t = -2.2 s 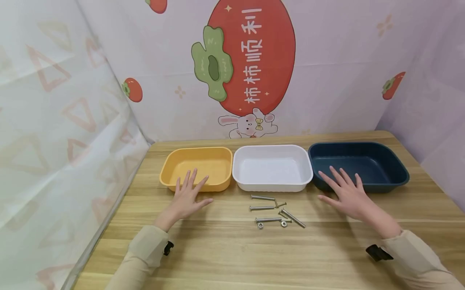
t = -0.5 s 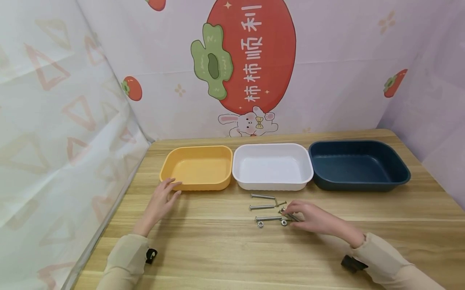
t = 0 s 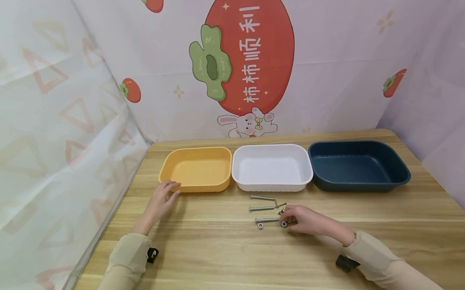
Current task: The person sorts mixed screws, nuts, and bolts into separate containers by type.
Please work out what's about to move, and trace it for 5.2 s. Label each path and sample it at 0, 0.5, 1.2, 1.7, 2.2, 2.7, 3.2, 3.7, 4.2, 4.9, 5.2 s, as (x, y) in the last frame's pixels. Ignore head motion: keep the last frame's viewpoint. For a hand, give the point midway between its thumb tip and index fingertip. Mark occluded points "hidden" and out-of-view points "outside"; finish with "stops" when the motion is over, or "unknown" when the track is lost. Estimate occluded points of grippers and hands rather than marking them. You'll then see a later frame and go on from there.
silver hex nut: (284, 224) (284, 224) (284, 224) (277, 218) (257, 207) (242, 197) (230, 189) (223, 181) (216, 183) (207, 179) (207, 179)
right hand: (284, 228) (284, 226) (284, 227) (276, 219) (257, 209) (241, 200) (229, 191) (221, 183) (217, 179) (225, 190) (230, 194)

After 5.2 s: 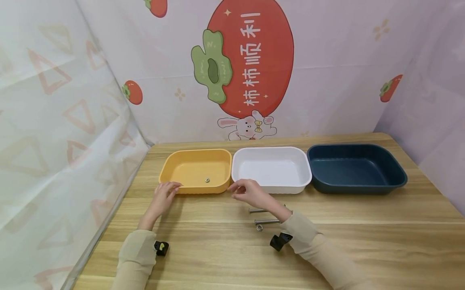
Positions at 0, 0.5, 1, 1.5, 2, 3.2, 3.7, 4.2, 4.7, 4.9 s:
silver hex nut: (259, 227) (259, 227) (259, 227) (259, 227) (259, 226) (259, 227) (259, 228) (257, 227) (248, 216) (245, 211)
right hand: (230, 195) (240, 205) (252, 215) (259, 225) (261, 229) (258, 230) (259, 231) (257, 229) (248, 218) (245, 213)

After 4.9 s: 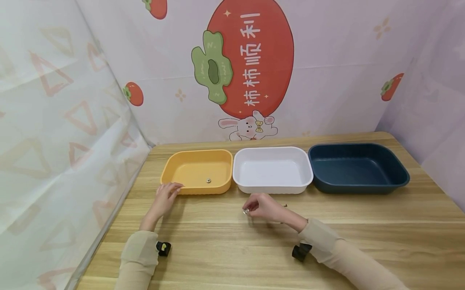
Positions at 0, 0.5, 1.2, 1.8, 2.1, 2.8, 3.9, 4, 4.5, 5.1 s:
silver hex nut: (246, 211) (239, 202) (230, 191) (224, 183) (222, 181) hidden hidden hidden hidden hidden
left hand: (180, 190) (180, 190) (180, 190) (180, 190) (180, 190) (180, 190) (181, 189) (181, 189) (189, 185) (213, 183)
right hand: (246, 213) (238, 204) (228, 193) (222, 184) (220, 182) (223, 183) (247, 195) (250, 196) (269, 201) (289, 209)

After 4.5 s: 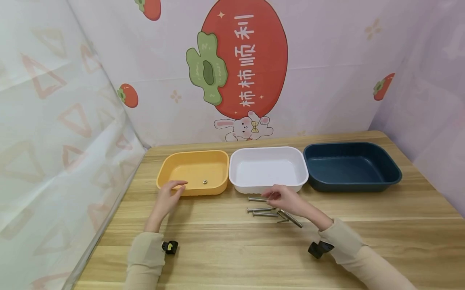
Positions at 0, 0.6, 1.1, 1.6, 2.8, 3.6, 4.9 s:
long silver bolt: (291, 218) (291, 218) (291, 218) (291, 218) (290, 216) (288, 207) (282, 180)
left hand: (185, 186) (210, 184) (229, 186) (240, 188) (247, 187) stops
right hand: (265, 201) (285, 209) (292, 216) (294, 217) (293, 219) (292, 210) (287, 184)

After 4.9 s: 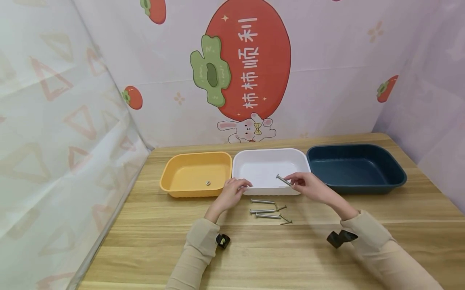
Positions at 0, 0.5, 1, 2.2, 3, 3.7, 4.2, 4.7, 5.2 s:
long silver bolt: (286, 181) (285, 174) (285, 170) (282, 180) stops
right hand: (290, 185) (289, 176) (290, 172) (285, 176) (279, 195) (268, 209) (267, 214) (267, 216) (269, 218)

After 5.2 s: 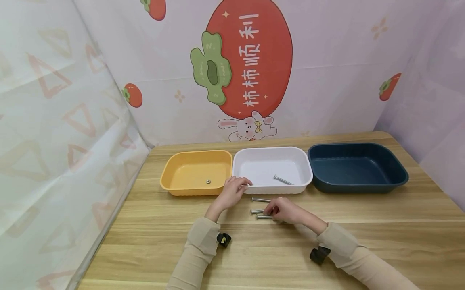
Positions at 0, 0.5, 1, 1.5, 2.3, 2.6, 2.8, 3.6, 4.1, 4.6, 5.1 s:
long silver bolt: (266, 217) (266, 217) (267, 215) (268, 208) (271, 198) (273, 194) (275, 190) (278, 178) (283, 169) (286, 165) (288, 175)
right hand: (270, 217) (270, 219) (270, 216) (272, 210) (275, 200) (277, 195) (279, 191) (282, 179) (287, 170) (289, 166) (289, 165)

